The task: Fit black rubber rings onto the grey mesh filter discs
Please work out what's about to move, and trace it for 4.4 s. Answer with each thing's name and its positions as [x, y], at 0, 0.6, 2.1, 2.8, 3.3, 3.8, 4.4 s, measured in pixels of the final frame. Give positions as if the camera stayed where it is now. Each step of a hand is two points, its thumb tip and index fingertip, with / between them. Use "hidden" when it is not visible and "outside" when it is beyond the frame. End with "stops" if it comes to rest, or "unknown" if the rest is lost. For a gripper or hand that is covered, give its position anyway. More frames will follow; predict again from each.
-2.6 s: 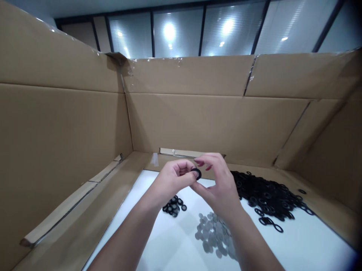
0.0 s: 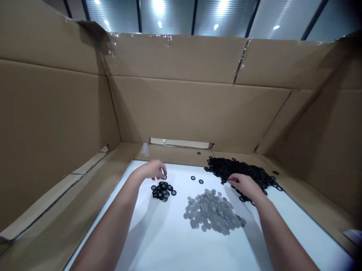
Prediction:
black rubber ring: hidden hidden [187, 192] [187, 193] [194, 163] [190, 149] [192, 153]
grey mesh filter disc: hidden hidden hidden hidden [195, 165] [191, 148] [192, 154]
left hand: [167, 179]/[166, 176] [168, 181]/[165, 178] [184, 193]/[185, 196] [184, 194]/[185, 197] [193, 165]/[192, 167] [188, 152]/[192, 152] [188, 153]/[188, 151]
right hand: [231, 180]/[230, 181] [226, 180]/[224, 176] [198, 228]/[191, 221] [196, 220]/[195, 223] [197, 165]/[199, 167] [192, 144]/[194, 146] [190, 152]/[190, 157]

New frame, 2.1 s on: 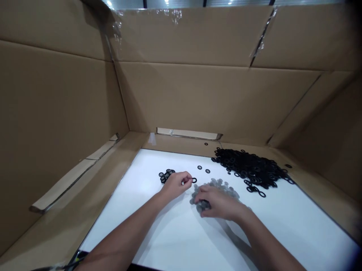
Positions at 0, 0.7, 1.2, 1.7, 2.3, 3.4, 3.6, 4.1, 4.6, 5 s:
black rubber ring: [194, 180] [194, 181] [203, 151] [200, 135] [202, 139] [201, 143] [200, 143] [202, 137] [206, 141] [201, 147]
grey mesh filter disc: hidden hidden [204, 153] [201, 134] [202, 140] [201, 144] [200, 143] [202, 138] [206, 142] [201, 147]
left hand: [191, 181]/[192, 184] [191, 182]/[191, 184] [202, 152]/[201, 154] [199, 137]/[202, 138] [198, 139]/[198, 137] [196, 142]/[195, 146] [196, 141]/[196, 143] [198, 140]/[196, 138] [199, 145]/[199, 143] [198, 148]/[195, 150]
right hand: [204, 213]/[197, 206] [202, 206]/[200, 208] [207, 152]/[208, 155] [203, 130]/[204, 132] [200, 138]/[200, 144] [199, 143]/[199, 149] [198, 142]/[198, 149] [200, 136]/[200, 142] [204, 141]/[204, 147] [201, 149]/[200, 155]

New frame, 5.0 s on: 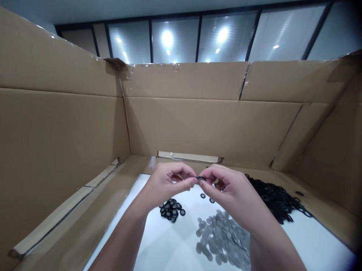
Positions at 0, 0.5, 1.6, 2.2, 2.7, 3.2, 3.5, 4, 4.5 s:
black rubber ring: [201, 178] [198, 171] [197, 168] [203, 176] [197, 169] [200, 174] [203, 178] [198, 170] [201, 170]
grey mesh filter disc: [201, 179] [198, 172] [197, 169] [203, 177] [197, 170] [200, 175] [203, 178] [198, 171] [201, 171]
left hand: [198, 180]/[195, 182] [193, 173]/[191, 172] [196, 173]/[193, 171] [197, 178]/[197, 177] [194, 171]/[192, 170] [195, 172]/[195, 175] [197, 180]/[198, 178] [195, 170]/[194, 169] [196, 171]/[196, 169]
right hand: [201, 181]/[200, 187] [197, 171]/[198, 176] [197, 170]/[198, 172] [204, 179]/[206, 184] [197, 170]/[197, 173] [202, 178]/[208, 185] [204, 181]/[207, 188] [195, 173]/[199, 177] [201, 174]/[202, 178]

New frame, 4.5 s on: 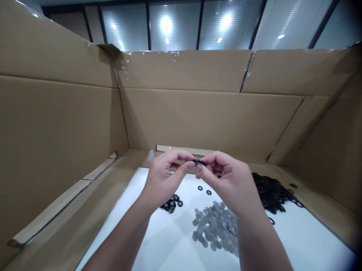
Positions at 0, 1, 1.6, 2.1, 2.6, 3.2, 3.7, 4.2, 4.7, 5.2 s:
black rubber ring: [200, 163] [202, 169] [197, 160] [201, 167] [196, 163] [191, 161] [191, 165] [192, 162] [187, 161] [186, 166]
grey mesh filter disc: [200, 163] [202, 170] [197, 161] [197, 162] [196, 163] [191, 163] [191, 165] [191, 162] [187, 162] [186, 167]
left hand: [195, 163]/[194, 162] [195, 166]/[193, 169] [193, 164]/[191, 160] [194, 167]/[193, 168] [192, 165]/[191, 163] [192, 163]/[190, 165] [195, 164]/[196, 167] [193, 162]/[193, 158] [191, 162]/[193, 161] [190, 167]/[188, 169]
right hand: [199, 167]/[200, 170] [202, 174]/[210, 181] [195, 161]/[196, 165] [198, 171]/[208, 178] [197, 166]/[197, 168] [193, 166]/[193, 162] [193, 171]/[190, 163] [195, 167]/[188, 157] [194, 166]/[187, 160] [192, 170]/[184, 164]

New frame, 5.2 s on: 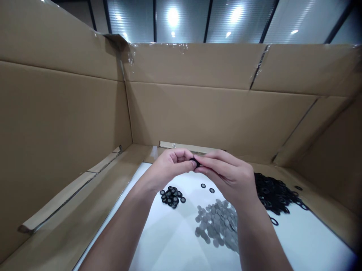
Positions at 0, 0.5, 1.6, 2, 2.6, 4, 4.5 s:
black rubber ring: [194, 163] [199, 156] [193, 158] [195, 157] [195, 159] [196, 161] [191, 154]
grey mesh filter disc: [194, 163] [199, 156] [193, 159] [195, 157] [196, 158] [196, 161] [191, 155]
left hand: [198, 163]/[196, 166] [198, 155]/[198, 157] [197, 160]/[193, 160] [197, 160]/[197, 158] [190, 156]/[196, 160] [190, 159]/[198, 159] [195, 156]/[195, 156]
right hand: [200, 167]/[192, 161] [203, 158]/[203, 157] [202, 162]/[200, 166] [203, 161]/[201, 163] [204, 158]/[201, 160] [200, 164]/[199, 171] [199, 160]/[198, 158]

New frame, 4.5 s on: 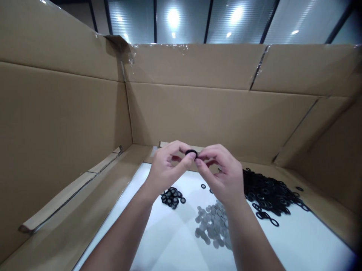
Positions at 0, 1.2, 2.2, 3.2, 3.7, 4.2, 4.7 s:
left hand: [195, 157]/[195, 157] [197, 159]/[193, 162] [196, 159]/[191, 163] stops
right hand: [199, 161]/[198, 158] [192, 162]/[191, 154] [191, 165]/[190, 153] [192, 162]/[196, 154] [191, 162]/[195, 152] [188, 162]/[198, 156] [189, 162]/[195, 155]

